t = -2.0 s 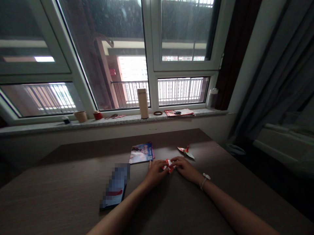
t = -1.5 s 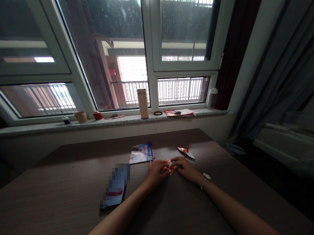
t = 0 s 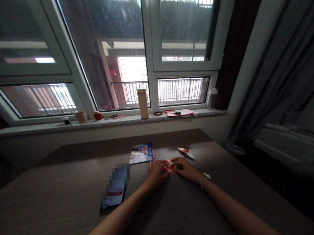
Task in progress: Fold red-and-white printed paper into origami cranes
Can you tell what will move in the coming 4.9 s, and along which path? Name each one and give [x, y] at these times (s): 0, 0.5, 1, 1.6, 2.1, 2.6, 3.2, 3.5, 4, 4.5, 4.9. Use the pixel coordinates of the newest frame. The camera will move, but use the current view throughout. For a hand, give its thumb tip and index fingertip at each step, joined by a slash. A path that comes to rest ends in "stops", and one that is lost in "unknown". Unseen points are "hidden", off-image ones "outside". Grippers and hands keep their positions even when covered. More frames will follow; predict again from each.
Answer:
right hand: [174, 170]/[170, 167] [174, 170]/[171, 167] [172, 169]/[170, 167] [173, 169]/[167, 163] [173, 169]/[169, 161] [173, 168]/[172, 163] [175, 167]/[176, 164] [172, 171]/[167, 167] [171, 169]/[168, 168] [172, 168]/[168, 166] [171, 168]/[168, 164]

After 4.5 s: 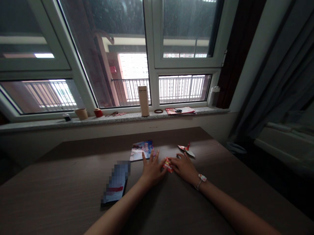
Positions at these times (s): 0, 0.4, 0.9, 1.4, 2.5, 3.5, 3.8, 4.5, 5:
left hand: [168, 167]/[167, 158] [166, 167]/[165, 163] [165, 168]/[163, 169] [164, 165]/[164, 162] [167, 167]/[167, 158] [166, 165]/[165, 160] [167, 165]/[167, 158] [166, 166]/[166, 161] [164, 166]/[164, 168]

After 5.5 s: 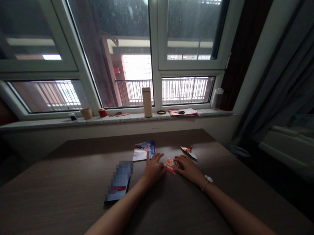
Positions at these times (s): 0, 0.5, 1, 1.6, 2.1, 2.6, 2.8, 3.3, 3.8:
left hand: [165, 167]/[164, 169] [166, 168]/[166, 163] [166, 169]/[168, 162] [165, 166]/[166, 159] [167, 167]/[167, 163] stops
right hand: [175, 169]/[173, 161] [176, 169]/[174, 161] [179, 162]/[177, 155] [176, 167]/[173, 165] [177, 167]/[173, 164] [176, 165]/[172, 162] [176, 166]/[173, 162] [176, 165]/[173, 163] [175, 169]/[173, 163]

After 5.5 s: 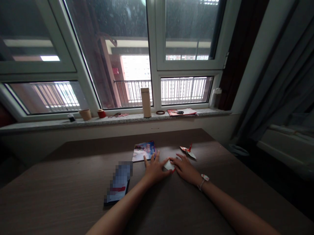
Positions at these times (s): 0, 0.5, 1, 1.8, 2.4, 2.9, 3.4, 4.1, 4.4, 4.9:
left hand: [173, 171]/[169, 158] [173, 171]/[169, 158] [173, 171]/[168, 158] [173, 171]/[169, 158] [170, 166]/[169, 157] [168, 169]/[168, 160] [168, 169]/[166, 165] [168, 168]/[167, 161] stops

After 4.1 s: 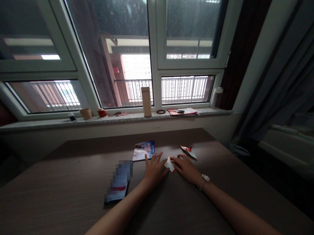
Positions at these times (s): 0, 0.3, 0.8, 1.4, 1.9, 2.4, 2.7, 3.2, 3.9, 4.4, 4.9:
left hand: [168, 168]/[168, 160] [168, 169]/[168, 161] [169, 170]/[168, 161] [170, 172]/[168, 161] [170, 174]/[168, 162] [171, 175]/[168, 163] [171, 174]/[168, 163] [172, 171]/[168, 163] stops

